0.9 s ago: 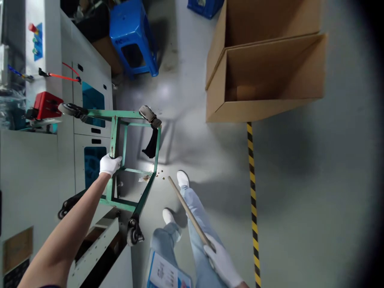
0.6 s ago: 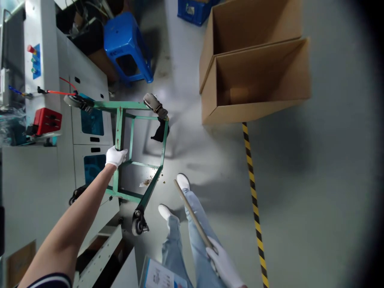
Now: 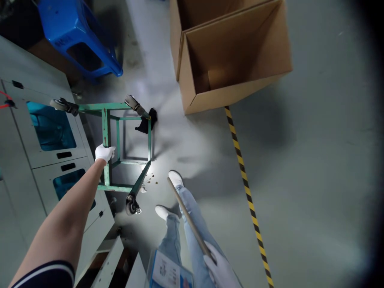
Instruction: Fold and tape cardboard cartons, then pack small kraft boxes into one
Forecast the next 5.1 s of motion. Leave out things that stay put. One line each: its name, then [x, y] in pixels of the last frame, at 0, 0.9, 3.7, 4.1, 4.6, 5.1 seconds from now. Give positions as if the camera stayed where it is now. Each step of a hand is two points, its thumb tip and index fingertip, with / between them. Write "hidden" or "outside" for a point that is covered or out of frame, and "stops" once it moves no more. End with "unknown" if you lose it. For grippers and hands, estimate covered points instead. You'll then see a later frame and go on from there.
long brown stick: [191, 220] [184, 219] outside outside outside outside
left hand: [116, 148]/[111, 148] [112, 147]/[109, 147] outside unknown
right hand: [205, 253]/[203, 243] [194, 248]/[196, 240] outside outside outside outside

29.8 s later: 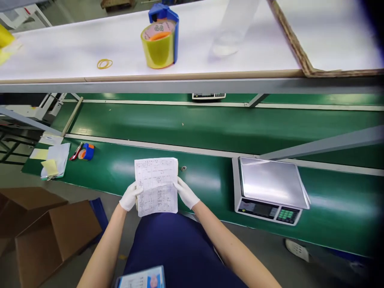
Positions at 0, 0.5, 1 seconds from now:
white paper forms: [157, 186] [201, 185] [227, 189]
left hand: [145, 187]/[148, 179] [174, 191]/[169, 175] [187, 190]/[177, 164]
right hand: [173, 182]/[170, 176] [214, 188]/[205, 179] [238, 200]/[237, 184]

